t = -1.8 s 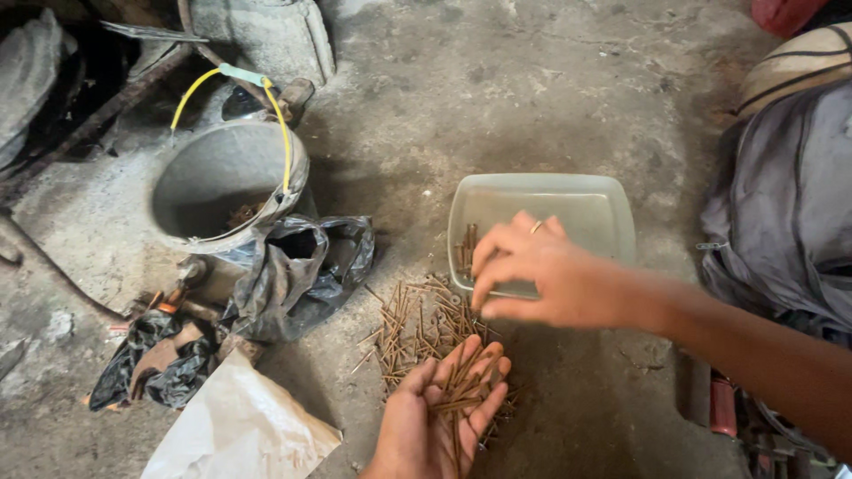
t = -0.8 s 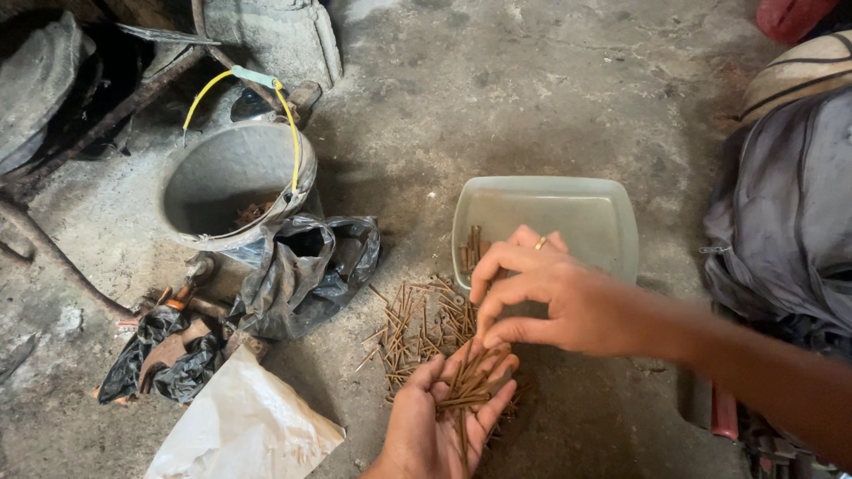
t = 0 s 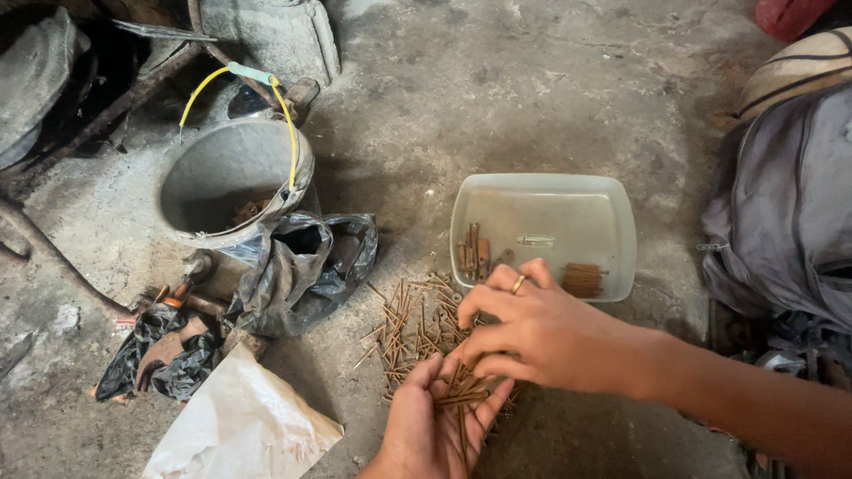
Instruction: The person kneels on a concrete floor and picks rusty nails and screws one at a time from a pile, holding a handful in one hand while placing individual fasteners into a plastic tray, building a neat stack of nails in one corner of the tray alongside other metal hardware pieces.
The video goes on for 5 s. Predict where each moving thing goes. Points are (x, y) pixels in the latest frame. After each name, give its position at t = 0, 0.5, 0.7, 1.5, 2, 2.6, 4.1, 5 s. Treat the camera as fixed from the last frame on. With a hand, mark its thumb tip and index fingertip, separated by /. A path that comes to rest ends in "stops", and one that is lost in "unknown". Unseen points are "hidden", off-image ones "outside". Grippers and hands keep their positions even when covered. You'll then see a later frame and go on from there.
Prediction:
rusty nail: hidden (463, 359) (495, 273) (573, 270) hidden hidden hidden hidden
rusty nail: hidden hidden hidden hidden hidden (463, 363) (531, 262) (576, 263)
right hand: (483, 379)/(469, 367) (476, 362)/(475, 354) (515, 279)/(517, 271) (573, 274)/(574, 272) (557, 261)/(557, 255) (475, 362)/(468, 352) (551, 263)/(551, 256) (588, 268)/(590, 263)

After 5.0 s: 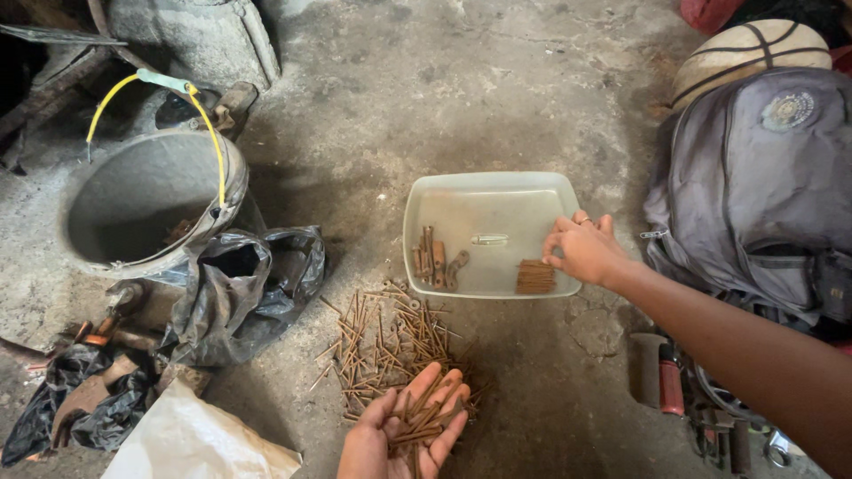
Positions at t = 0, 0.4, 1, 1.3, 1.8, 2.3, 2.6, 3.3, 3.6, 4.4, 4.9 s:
rusty nail: hidden hidden hidden hidden hidden (412, 398) (404, 386) (477, 270) (520, 238) (535, 265) (535, 264)
left hand: (394, 389)/(439, 366) (393, 389)/(439, 366) (392, 385)/(443, 362) (386, 386)/(446, 378) (387, 380)/(450, 379) (390, 385)/(450, 377) (395, 382)/(456, 365) (385, 388)/(443, 368) (379, 381)/(438, 364) stops
right hand: (548, 266)/(549, 261) (542, 259)/(539, 253) (440, 348)/(431, 337) (421, 415)/(412, 401) (427, 417)/(417, 404) (433, 395)/(421, 383) (427, 380)/(420, 364) (496, 272)/(494, 264) (541, 244)/(540, 237) (555, 269)/(554, 268) (544, 269)/(544, 262)

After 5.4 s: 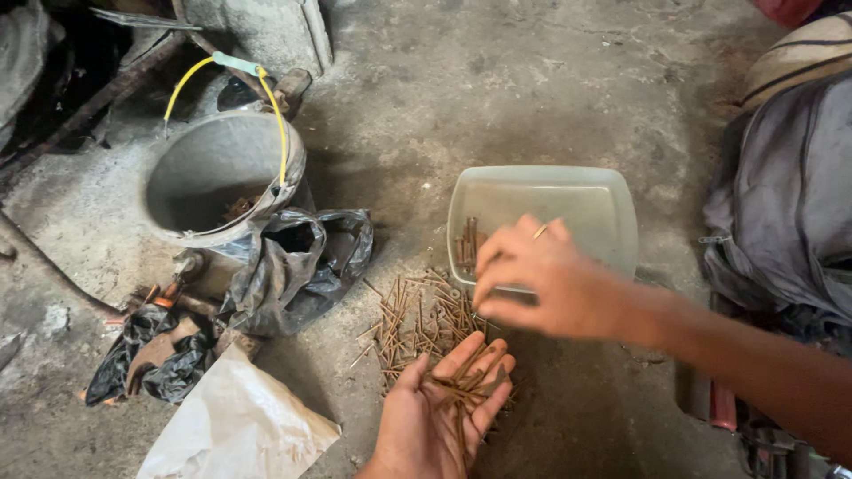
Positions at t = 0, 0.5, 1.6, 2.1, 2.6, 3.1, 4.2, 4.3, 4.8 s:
handful of rusty nails: (462, 391) (459, 416) (458, 386) (454, 391) (450, 391) (450, 392) (468, 403) stops
rusty nail: hidden hidden (475, 357) (509, 279) (577, 262) (573, 262) hidden hidden hidden
left hand: (423, 351)/(482, 337) (408, 352)/(467, 339) (422, 350)/(484, 336) (420, 351)/(477, 338) (416, 349)/(475, 339) (416, 351)/(474, 340) (409, 356)/(503, 363) (409, 356)/(504, 363) (406, 353)/(494, 353)
right hand: (489, 319)/(489, 307) (439, 403)/(452, 389) (496, 360)/(499, 352) (525, 284)/(528, 276) (599, 265)/(600, 257) (590, 263)/(586, 249) (472, 370)/(457, 377) (474, 374)/(460, 375) (518, 304)/(516, 297)

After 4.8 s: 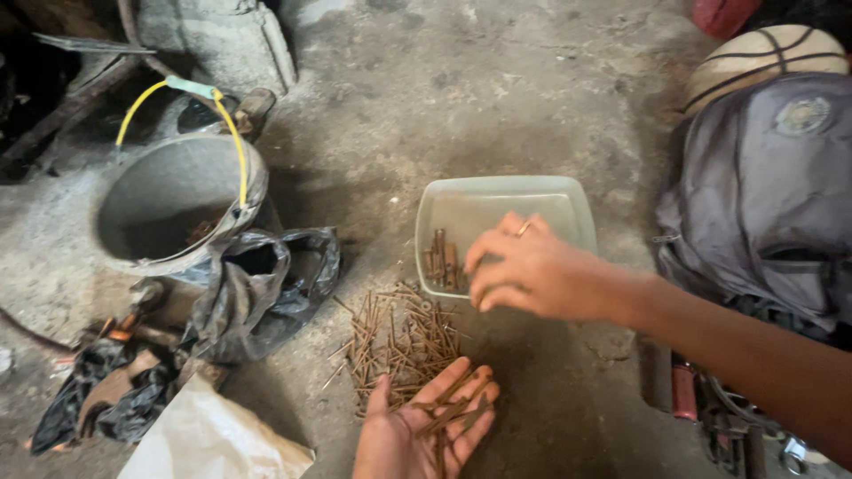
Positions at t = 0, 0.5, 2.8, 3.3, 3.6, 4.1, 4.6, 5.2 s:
handful of rusty nails: (446, 414) (441, 414) (434, 399) (420, 392) (421, 388) (435, 376) (436, 373) (416, 370)
rusty nail: (473, 310) (543, 271) hidden hidden hidden hidden hidden hidden
left hand: (383, 369)/(471, 364) (383, 370)/(466, 364) (380, 356)/(457, 350) (369, 353)/(443, 347) (370, 350)/(444, 341) (378, 334)/(458, 326) (376, 334)/(456, 321) (364, 339)/(432, 318)
right hand: (491, 314)/(489, 307) (563, 274)/(562, 270) unknown

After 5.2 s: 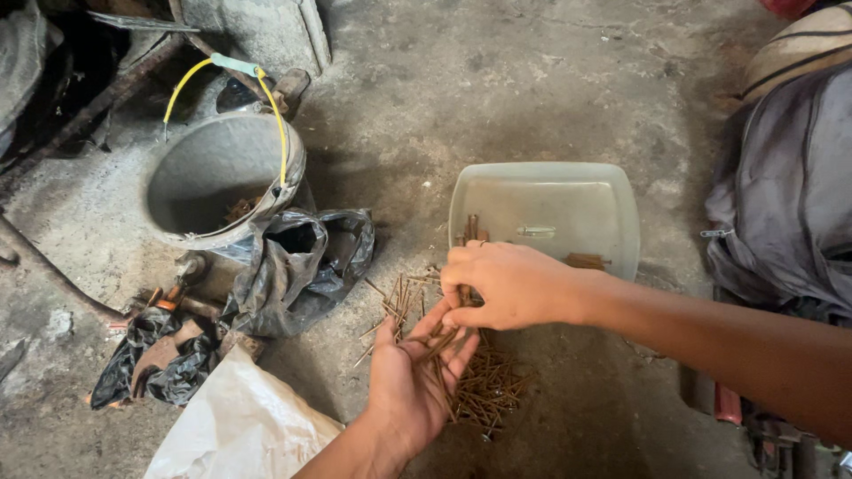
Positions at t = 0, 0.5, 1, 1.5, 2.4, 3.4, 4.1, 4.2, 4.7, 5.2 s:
handful of rusty nails: (438, 351) (449, 349) (463, 352) (450, 371) (449, 378) (444, 382) (446, 383) (445, 382) (442, 380) (457, 385)
rusty nail: (443, 329) (466, 307) (531, 252) (580, 258) hidden hidden hidden hidden hidden hidden
rusty nail: hidden hidden hidden hidden (557, 353) (547, 355) (574, 259) (573, 255) hidden hidden
left hand: (388, 319)/(455, 302) (397, 315)/(466, 301) (432, 313)/(484, 305) (425, 333)/(473, 324) (421, 339)/(472, 333) (415, 345)/(465, 333) (419, 348)/(467, 337) (417, 346)/(466, 337) (416, 345)/(465, 335) (431, 345)/(484, 339)
right hand: (451, 324)/(467, 305) (478, 305)/(478, 291) (538, 253)/(543, 246) (592, 258)/(599, 253) (581, 273)/(576, 268) (548, 361)/(557, 354) (577, 268)/(579, 264) (579, 259)/(583, 254) (570, 258)/(574, 254) (502, 340)/(485, 332)

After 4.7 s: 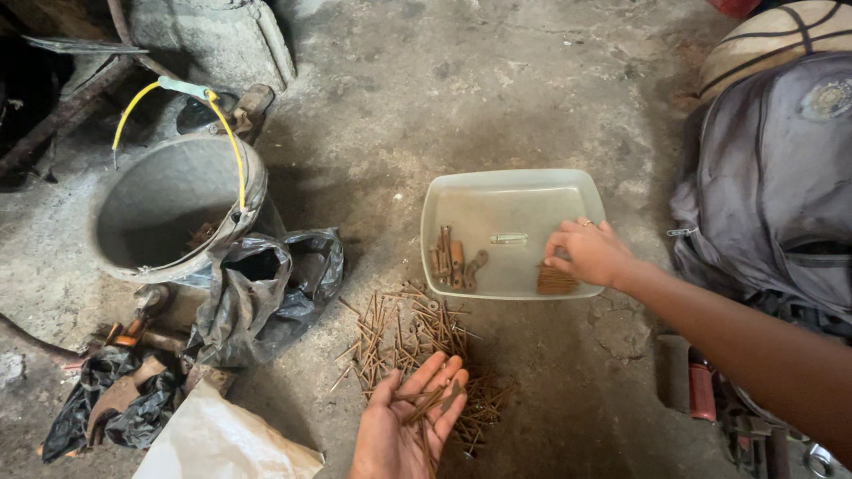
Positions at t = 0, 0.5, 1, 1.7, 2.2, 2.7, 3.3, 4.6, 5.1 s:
handful of rusty nails: (422, 406) (437, 411) (443, 414) (436, 416) (437, 415) (439, 411) (446, 418) (443, 425) (437, 429)
rusty nail: hidden hidden (473, 365) (556, 249) (552, 258) hidden hidden hidden hidden
rusty nail: hidden hidden hidden hidden hidden (422, 401) (425, 402) (457, 386) (546, 249)
left hand: (393, 369)/(444, 356) (408, 370)/(463, 360) (414, 367)/(474, 359) (406, 376)/(461, 368) (407, 378)/(460, 370) (406, 373)/(462, 363) (386, 375)/(469, 377) (393, 376)/(465, 375) (391, 382)/(460, 380)
right hand: (549, 266)/(552, 261) (481, 362)/(464, 353) (485, 375)/(481, 365) (573, 254)/(574, 253) (569, 257)/(561, 252) (533, 266)/(525, 259) (444, 399)/(438, 388) (484, 380)/(486, 372) (567, 256)/(564, 252)

